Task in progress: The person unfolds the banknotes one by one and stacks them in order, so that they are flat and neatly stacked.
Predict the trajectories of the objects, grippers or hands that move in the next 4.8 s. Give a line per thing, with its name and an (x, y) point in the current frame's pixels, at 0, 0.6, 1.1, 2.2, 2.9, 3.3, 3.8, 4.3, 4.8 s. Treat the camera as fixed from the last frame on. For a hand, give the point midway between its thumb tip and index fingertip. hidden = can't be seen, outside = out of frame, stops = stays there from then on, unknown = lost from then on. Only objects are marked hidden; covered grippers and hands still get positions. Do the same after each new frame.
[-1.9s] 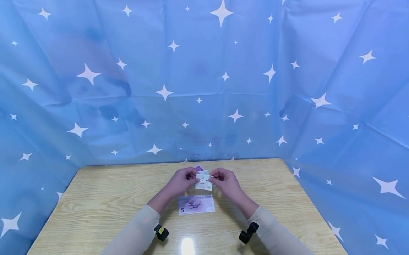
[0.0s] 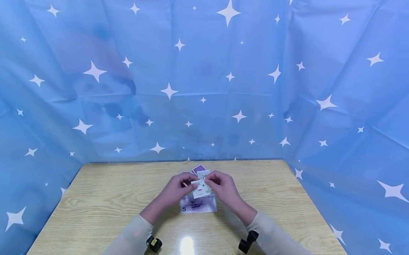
pale green-white banknote: (201, 188) (203, 188) (201, 188) (198, 191) (198, 195) (198, 200) (198, 203) stops
left hand: (203, 184) (203, 186) (202, 187) (193, 187) (193, 190) (194, 195) (194, 198) stops
right hand: (210, 181) (212, 181) (214, 180) (216, 184) (216, 188) (215, 194) (214, 196) stops

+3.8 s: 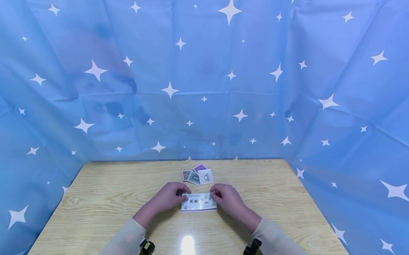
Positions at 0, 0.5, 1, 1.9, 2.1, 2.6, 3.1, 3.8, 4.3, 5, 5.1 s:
left hand: (195, 197) (194, 199) (194, 199) (196, 193) (198, 187) (208, 174) (208, 178) stops
right hand: (215, 196) (215, 197) (215, 197) (216, 192) (216, 186) (212, 175) (211, 177) (211, 177) (212, 173) (214, 170) (215, 170)

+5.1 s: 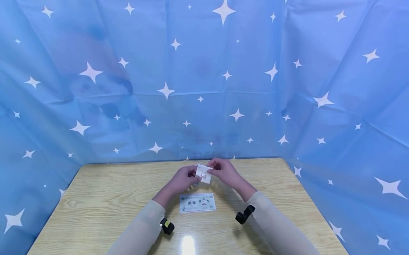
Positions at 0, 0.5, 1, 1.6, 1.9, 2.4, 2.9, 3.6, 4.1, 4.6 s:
white and beige banknote: (204, 174) (199, 175) (199, 177) (198, 179) (198, 180) (197, 180) (200, 178) (196, 180) (197, 183) (198, 187)
left hand: (206, 178) (201, 173) (201, 173) (204, 172) (205, 173) (204, 173) (202, 172) (199, 173) (195, 176) (196, 180)
right hand: (212, 170) (212, 177) (209, 171) (206, 173) (207, 173) (207, 173) (210, 171) (212, 173) (214, 175) (215, 179)

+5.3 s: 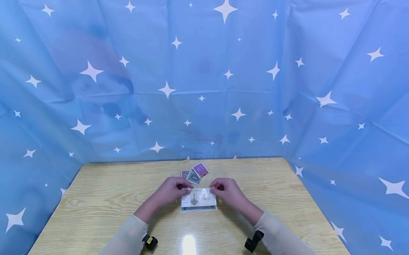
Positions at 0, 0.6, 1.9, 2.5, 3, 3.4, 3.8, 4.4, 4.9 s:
left hand: (197, 191) (196, 195) (195, 197) (196, 192) (199, 172) (203, 170) stops
right hand: (215, 190) (213, 194) (213, 195) (213, 192) (212, 173) (206, 168) (205, 170) (208, 171) (210, 168)

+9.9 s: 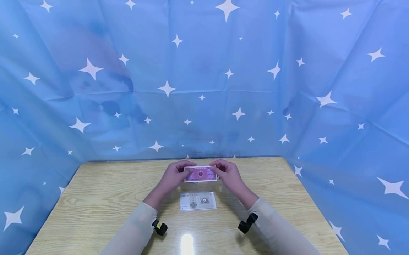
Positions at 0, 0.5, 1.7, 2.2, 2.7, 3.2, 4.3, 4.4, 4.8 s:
magenta banknote: (201, 174) (199, 182) (198, 201) stops
left hand: (199, 168) (198, 176) (196, 196) (196, 196) (194, 196) (194, 194) (196, 172) stops
right hand: (215, 166) (214, 175) (211, 195) (211, 196) (211, 195) (211, 195) (204, 175) (203, 175) (201, 179)

